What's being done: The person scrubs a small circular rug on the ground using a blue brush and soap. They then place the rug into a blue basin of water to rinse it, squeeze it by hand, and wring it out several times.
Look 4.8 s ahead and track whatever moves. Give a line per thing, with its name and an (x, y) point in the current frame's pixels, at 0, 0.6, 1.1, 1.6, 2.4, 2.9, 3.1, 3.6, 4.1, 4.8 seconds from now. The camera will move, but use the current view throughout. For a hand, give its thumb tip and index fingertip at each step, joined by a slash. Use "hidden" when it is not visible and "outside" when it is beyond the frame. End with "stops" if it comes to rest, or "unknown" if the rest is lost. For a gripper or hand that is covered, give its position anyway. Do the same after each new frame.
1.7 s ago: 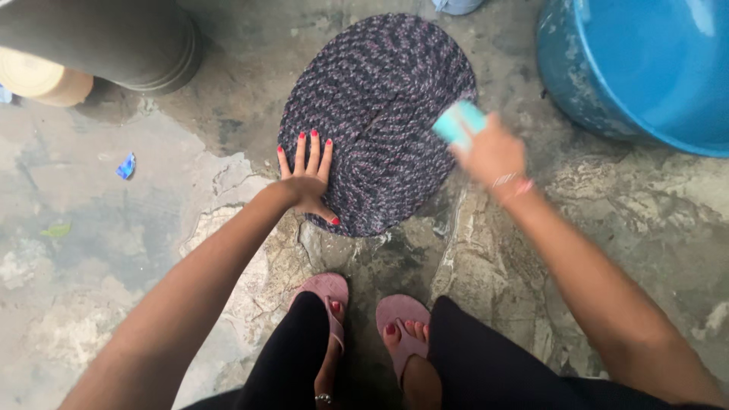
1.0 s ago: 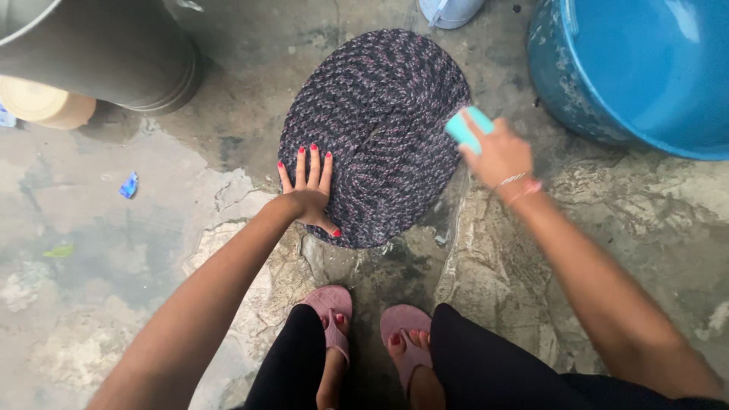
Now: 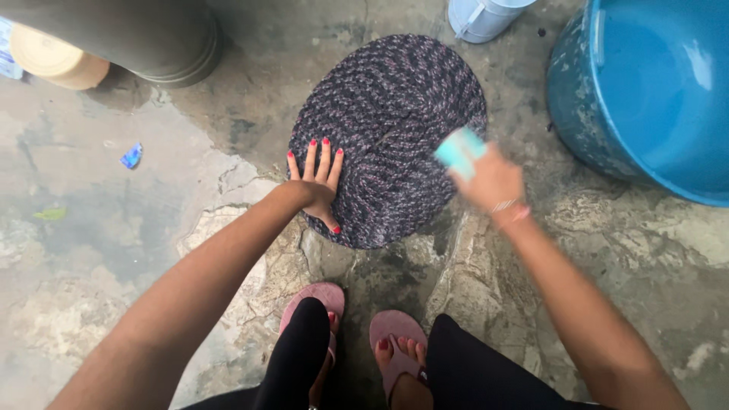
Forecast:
turquoise scrub brush: (461, 153) (469, 134) (460, 144) (479, 135) (431, 216) (413, 221) (454, 162) (466, 138) (463, 143) (387, 239)
right hand: (448, 172)/(470, 153) (446, 150)/(457, 114) (444, 157)/(455, 119) (461, 152)/(484, 124) (423, 239)/(440, 204) (410, 251)/(417, 225) (437, 185)/(449, 151) (450, 155)/(464, 119) (445, 169)/(458, 131) (391, 256)/(384, 230)

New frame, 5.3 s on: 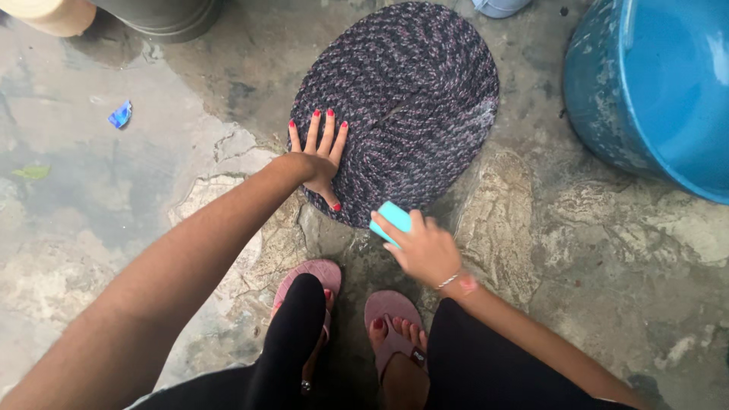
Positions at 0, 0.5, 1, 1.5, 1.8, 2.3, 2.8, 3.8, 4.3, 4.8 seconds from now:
turquoise scrub brush: (393, 224) (411, 222) (400, 213) (379, 215) (478, 124) (480, 111) (467, 112) (462, 163) (430, 204) (535, 159)
left hand: (337, 215)/(344, 126) (339, 212)/(344, 123) (341, 213)/(343, 126) (340, 215)/(344, 125) (343, 214)/(346, 124) (342, 212)/(345, 123) (341, 212)/(344, 123) (341, 212)/(341, 123) (340, 209)/(343, 120) (348, 210)/(344, 141)
right hand: (393, 246)/(385, 219) (411, 249)/(399, 220) (410, 232)/(396, 209) (393, 237)/(382, 214) (464, 142)/(479, 108) (458, 126)/(481, 94) (453, 127)/(456, 89) (450, 184)/(471, 158) (422, 228)/(418, 191) (526, 181)/(536, 140)

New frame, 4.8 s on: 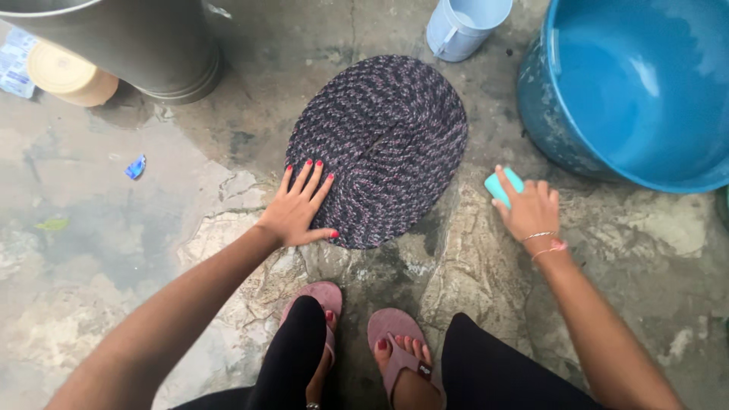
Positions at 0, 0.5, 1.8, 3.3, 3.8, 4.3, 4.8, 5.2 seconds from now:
dark braided oval rug: (376, 150) (374, 152) (372, 153) (341, 164) (337, 168) (373, 153) (699, 61) (584, 102)
left hand: (337, 236)/(331, 175) (320, 242)/(333, 232) (330, 231)/(356, 228) (259, 112)/(260, 97) (256, 113)/(248, 107) (321, 91)/(319, 82) outside outside
right hand: (495, 202)/(499, 166) (469, 183)/(470, 154) (453, 156)/(467, 165) (418, 173)/(432, 189) (421, 180)/(446, 187) (463, 159)/(472, 156) outside (725, 70)/(716, 82)

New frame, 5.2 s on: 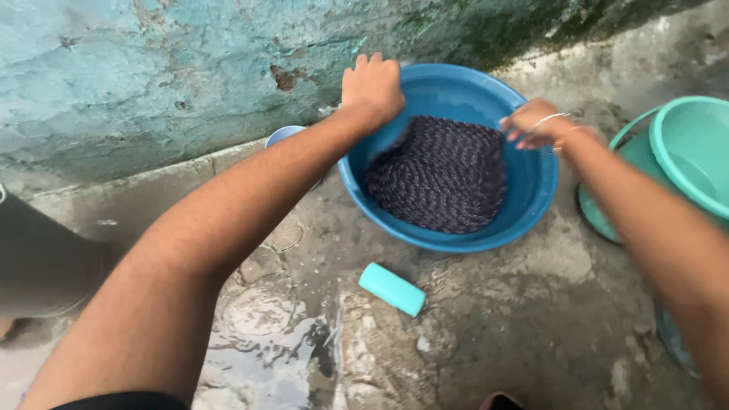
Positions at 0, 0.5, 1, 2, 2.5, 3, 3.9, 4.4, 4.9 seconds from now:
dark braided oval rug: (439, 173) (432, 169) (432, 168) (429, 161) (428, 145) stops
pale blue plastic mug: (285, 138) (285, 138) (285, 138) (285, 161) (437, 111) outside outside outside outside
left hand: (391, 93)/(389, 79) (337, 135)/(330, 126) (279, 195)/(270, 175) (288, 166)/(288, 160) (426, 124)/(421, 103) outside (655, 214)/(678, 189) (555, 159)/(562, 136) (505, 96)/(495, 86)
right hand: (503, 124)/(507, 132) (436, 152)/(436, 148) (449, 179)/(457, 166) (414, 178)/(421, 168) (505, 84)/(455, 146) outside outside outside outside

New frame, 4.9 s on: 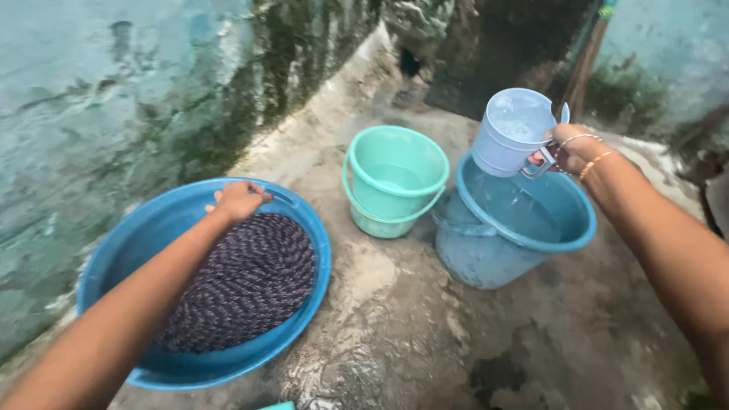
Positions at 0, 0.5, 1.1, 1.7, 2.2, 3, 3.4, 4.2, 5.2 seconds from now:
pale blue plastic mug: (513, 133) (367, 174) (327, 236) (486, 128) (522, 197) (473, 209) (494, 166) (319, 209) (462, 162)
left hand: (273, 200)/(263, 196) (270, 212)/(277, 228) (269, 243)/(275, 260) (337, 182)/(333, 180) (360, 182)/(373, 164) (323, 202)/(341, 184) (257, 201)/(273, 176) (243, 231)/(252, 245) (317, 205)/(308, 187)
right hand: (544, 137)/(536, 143) (383, 146)/(390, 151) (265, 242)/(256, 217) (453, 141)/(453, 114) (487, 197)/(499, 172) (496, 213)/(497, 216) (516, 165)/(513, 166) (310, 171)/(327, 180) (399, 168)/(413, 130)

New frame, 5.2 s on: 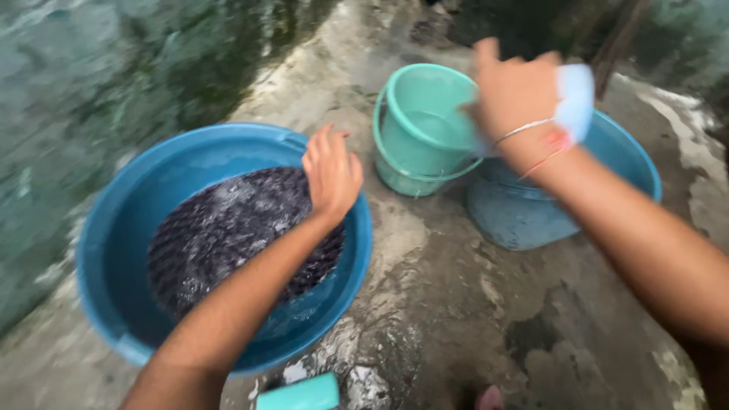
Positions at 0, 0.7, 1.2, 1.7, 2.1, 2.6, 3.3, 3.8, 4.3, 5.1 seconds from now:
dark braided oval rug: (241, 241) (241, 241) (241, 241) (241, 241) (241, 241) (241, 241) (241, 241) (241, 241) (274, 236) (269, 261)
pale blue plastic mug: (547, 108) (537, 175) (519, 166) (558, 77) (462, 74) (398, 192) (462, 118) (549, 162) (571, 150) (571, 150)
left hand: (354, 156)/(344, 134) (434, 170)/(426, 115) (427, 172)/(417, 111) (379, 119)/(369, 97) (246, 133)/(255, 142) (287, 196)/(299, 200) (311, 198)/(322, 201) (265, 213)/(265, 215) (256, 311)/(247, 309) (255, 268)/(252, 250)
right hand: (465, 114)/(493, 63) (527, 162)/(534, 149) (555, 167)/(555, 168) (602, 74)/(594, 78) (520, 44)/(515, 61) (346, 160)/(368, 121) (435, 101)/(463, 41) (546, 119)/(579, 114) (321, 288)/(335, 266) (314, 227)/(323, 199)

